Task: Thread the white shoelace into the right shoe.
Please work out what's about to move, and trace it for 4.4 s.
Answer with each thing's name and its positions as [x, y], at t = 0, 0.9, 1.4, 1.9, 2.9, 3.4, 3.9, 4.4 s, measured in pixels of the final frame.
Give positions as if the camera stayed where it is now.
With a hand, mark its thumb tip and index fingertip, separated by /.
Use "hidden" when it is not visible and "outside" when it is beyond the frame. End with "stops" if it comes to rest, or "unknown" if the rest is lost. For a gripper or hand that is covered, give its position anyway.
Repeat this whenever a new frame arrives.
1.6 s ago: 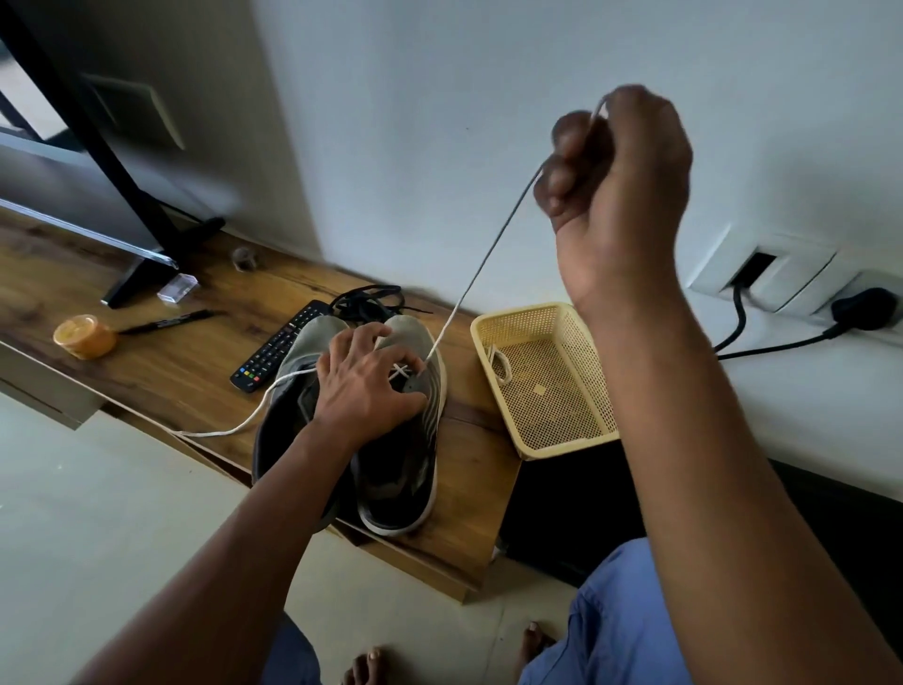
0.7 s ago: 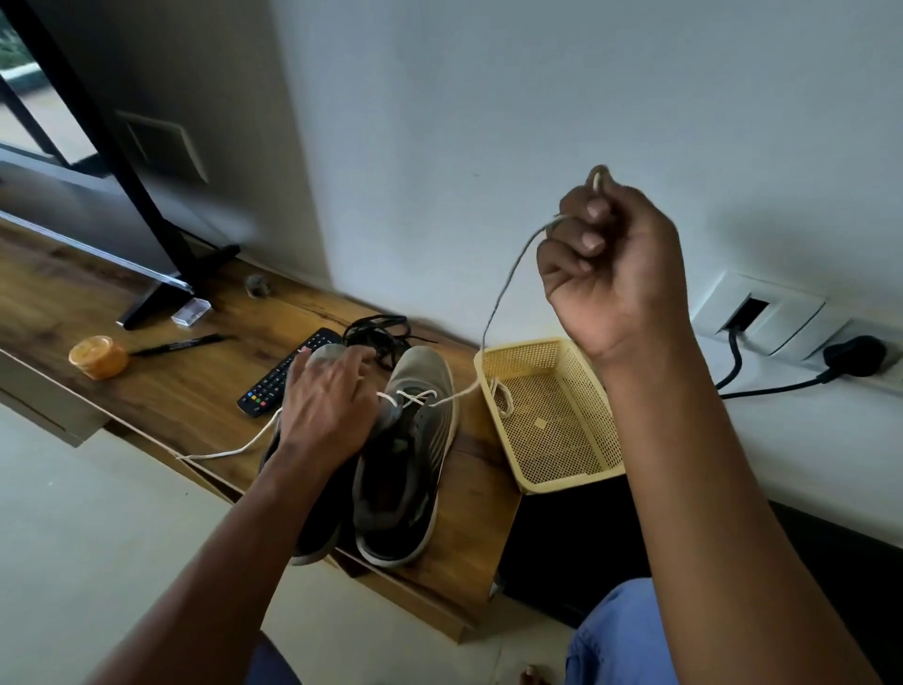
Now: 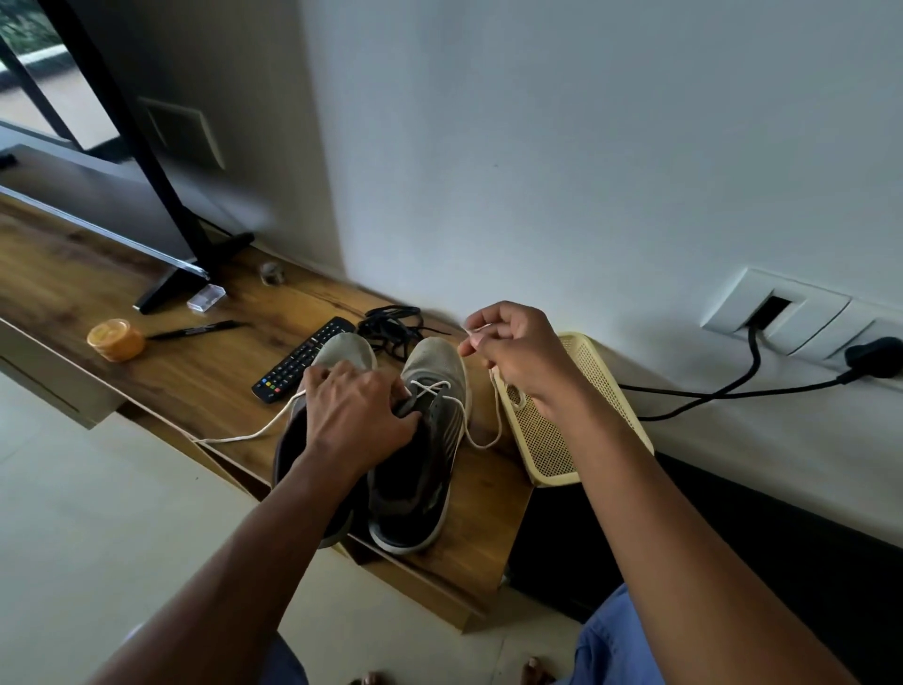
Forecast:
white shoelace: [443, 394] [410, 392] [407, 393] [406, 392] [406, 392] [408, 392] [412, 391] [399, 387]
left hand: [423, 407]/[402, 395] [387, 387]/[394, 385] [386, 398]/[397, 393] [384, 393]/[397, 387] [396, 415]/[400, 397] [406, 417]/[409, 400] [400, 396]/[407, 389] [381, 373]/[386, 370]
right hand: [481, 341]/[472, 332] [423, 399]/[419, 398] [407, 399]/[415, 403] [405, 401]/[413, 408] [410, 404]/[415, 410] [411, 402]/[410, 409] [411, 407]/[422, 395] [388, 398]/[400, 399]

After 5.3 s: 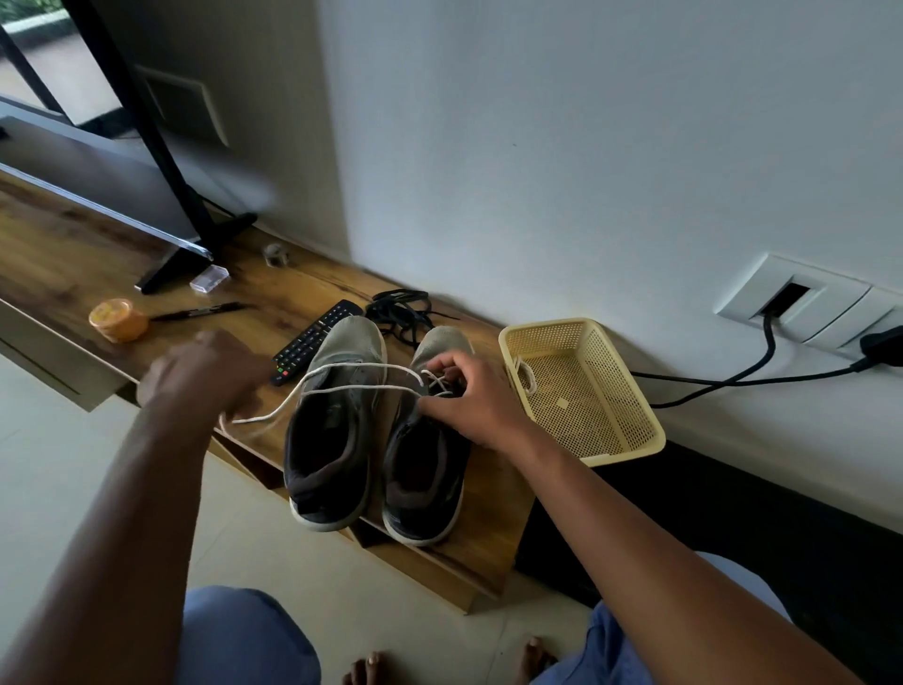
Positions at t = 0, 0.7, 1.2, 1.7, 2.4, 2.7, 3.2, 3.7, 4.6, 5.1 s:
white shoelace: [395, 379] [410, 379] [413, 377] [403, 364] [454, 381] [458, 364] [432, 374] [443, 382] [454, 381] [453, 383]
left hand: [279, 374]/[261, 390] [376, 362]/[384, 357] [321, 250]/[305, 301] [240, 156]/[233, 187] [462, 379]/[459, 367] [455, 370]/[450, 351] [423, 332]/[426, 333] [435, 389]/[440, 384] [453, 398]/[451, 394] [451, 400]/[451, 400]
right hand: [403, 402]/[421, 373] [416, 423]/[454, 382] [419, 428]/[456, 426] [418, 420]/[451, 397] [435, 403]/[463, 377] [450, 375]/[448, 378] [422, 413]/[458, 383] [438, 416]/[446, 403] [480, 424]/[458, 398] [469, 419]/[452, 396]

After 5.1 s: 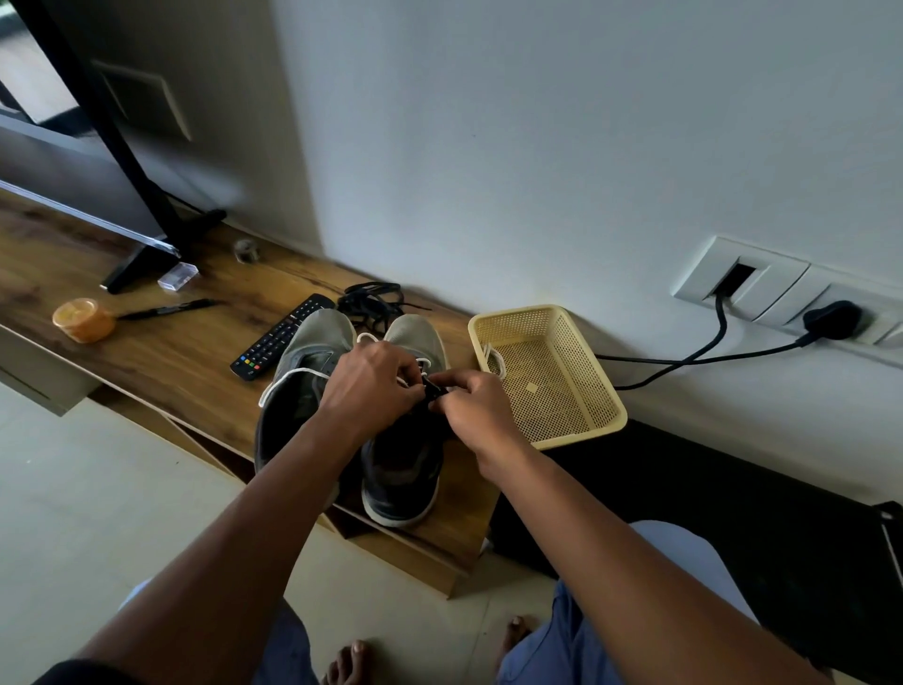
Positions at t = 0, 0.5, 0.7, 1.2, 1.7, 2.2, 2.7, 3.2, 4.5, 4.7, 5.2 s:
white shoelace: [422, 370] [418, 369] [416, 368] [416, 368] [416, 366] [416, 363] [415, 363] [439, 348] [394, 353] [390, 358] [395, 360]
left hand: [421, 387]/[420, 387] [413, 389]/[416, 386] [411, 386]/[416, 382] [414, 381]/[416, 378] [417, 381]/[420, 377] [416, 377]/[416, 374] [421, 394]/[435, 349] [449, 404]/[429, 349] [398, 375]/[381, 382] [377, 373]/[374, 373] [366, 375]/[381, 374]
right hand: [438, 405]/[421, 383] [413, 405]/[412, 379] [412, 404]/[418, 380] [418, 407]/[419, 384] [414, 394]/[415, 383] [431, 383]/[427, 379] [428, 368]/[425, 372] [492, 294]/[488, 296] [410, 349]/[402, 352] [400, 363]/[395, 362] [403, 363]/[406, 359]

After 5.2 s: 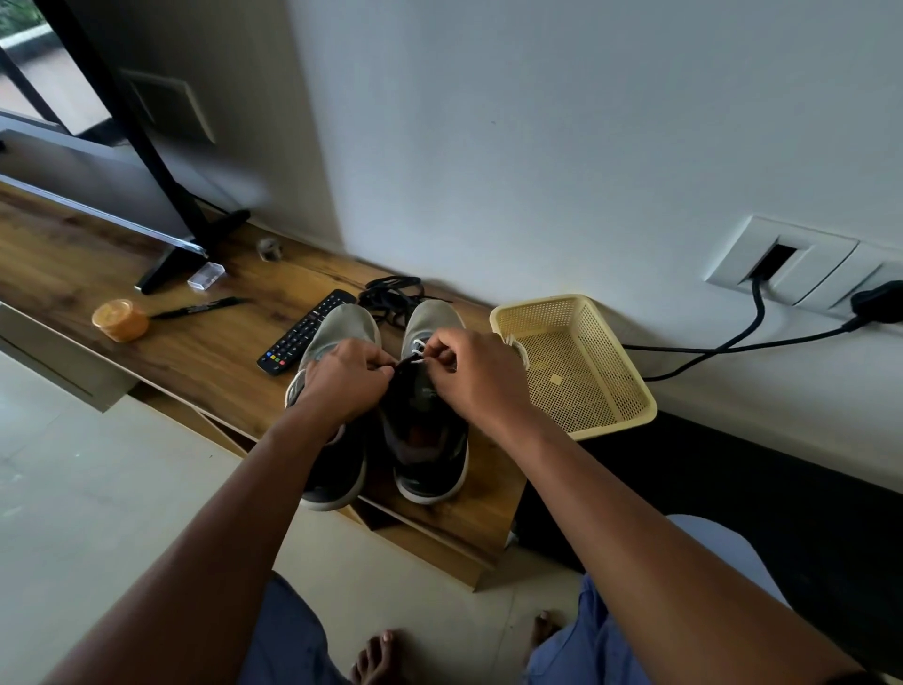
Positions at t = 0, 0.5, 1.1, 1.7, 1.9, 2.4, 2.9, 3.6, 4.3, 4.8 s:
white shoelace: [416, 353] [419, 349] [418, 346] [423, 350] [423, 351] [428, 350] [426, 355] [420, 351] [391, 353] [391, 360]
left hand: [388, 369]/[402, 367] [394, 366]/[403, 367] [395, 364]/[396, 369] [402, 363]/[403, 369] [400, 363]/[403, 369] [403, 361]/[408, 363] [398, 363]/[407, 365] [401, 368]/[406, 364] [319, 308]/[325, 289] [266, 283]/[278, 290]
right hand: [424, 356]/[427, 352] [413, 359]/[420, 359] [423, 351]/[425, 357] [414, 357]/[427, 360] [413, 362]/[426, 363] [418, 362]/[429, 367] [416, 368]/[423, 376] [420, 367]/[422, 363] [407, 376]/[422, 369] [413, 376]/[428, 348]

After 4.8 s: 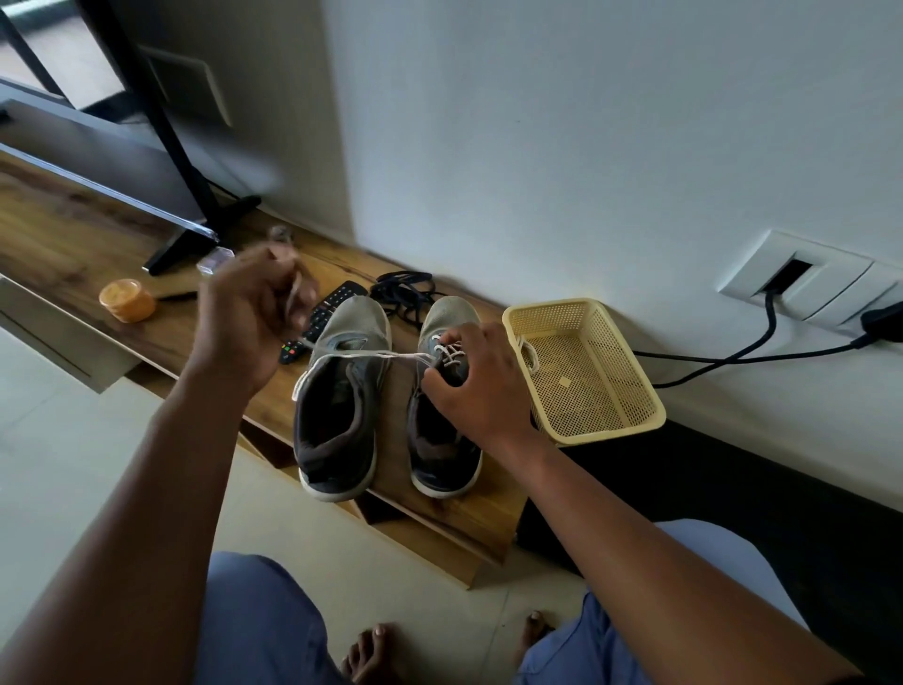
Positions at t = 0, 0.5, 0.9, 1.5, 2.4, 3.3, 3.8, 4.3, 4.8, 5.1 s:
white shoelace: [409, 354] [415, 355] [423, 352] [438, 339] [441, 342] [461, 351] [460, 355] [461, 357] [455, 356] [455, 352]
left hand: [289, 270]/[302, 278] [346, 369]/[360, 344] [365, 304]/[349, 327] [423, 206]/[392, 221] [386, 161]/[421, 153] [452, 361]/[456, 364] [468, 366]/[466, 363] [470, 366]/[461, 363] [468, 367]/[463, 360] [463, 362]/[463, 354]
right hand: [428, 372]/[443, 345] [441, 384]/[468, 362] [444, 386]/[467, 371] [445, 380]/[463, 366] [443, 374]/[462, 366] [474, 378]/[470, 372] [488, 385]/[476, 373] [485, 382]/[477, 371] [476, 382]/[463, 369] [490, 374]/[466, 365]

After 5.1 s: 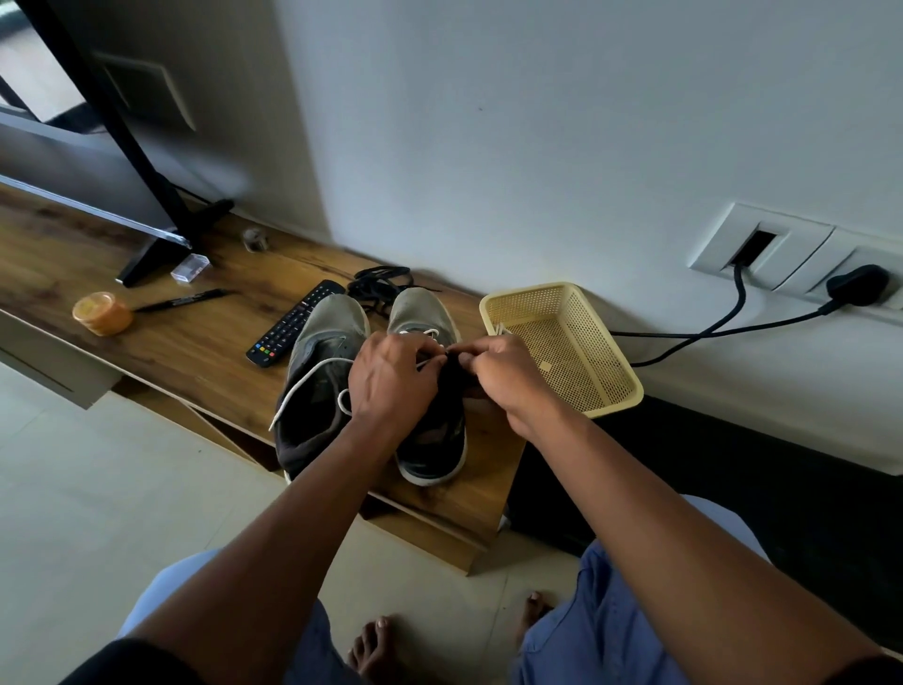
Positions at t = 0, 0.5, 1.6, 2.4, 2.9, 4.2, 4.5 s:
white shoelace: [433, 343] [434, 341] [460, 325] [424, 330] stops
left hand: [441, 353]/[441, 345] [428, 356]/[432, 339] [454, 376]/[427, 316] [417, 359]/[401, 352] [415, 346]/[403, 348] [408, 357]/[414, 349] [403, 358]/[413, 350]
right hand: [470, 363]/[445, 356] [453, 354]/[448, 356] [619, 172]/[606, 166] [467, 282]/[457, 279] [466, 302]/[453, 297] [417, 350]/[432, 352] [421, 352]/[433, 358]

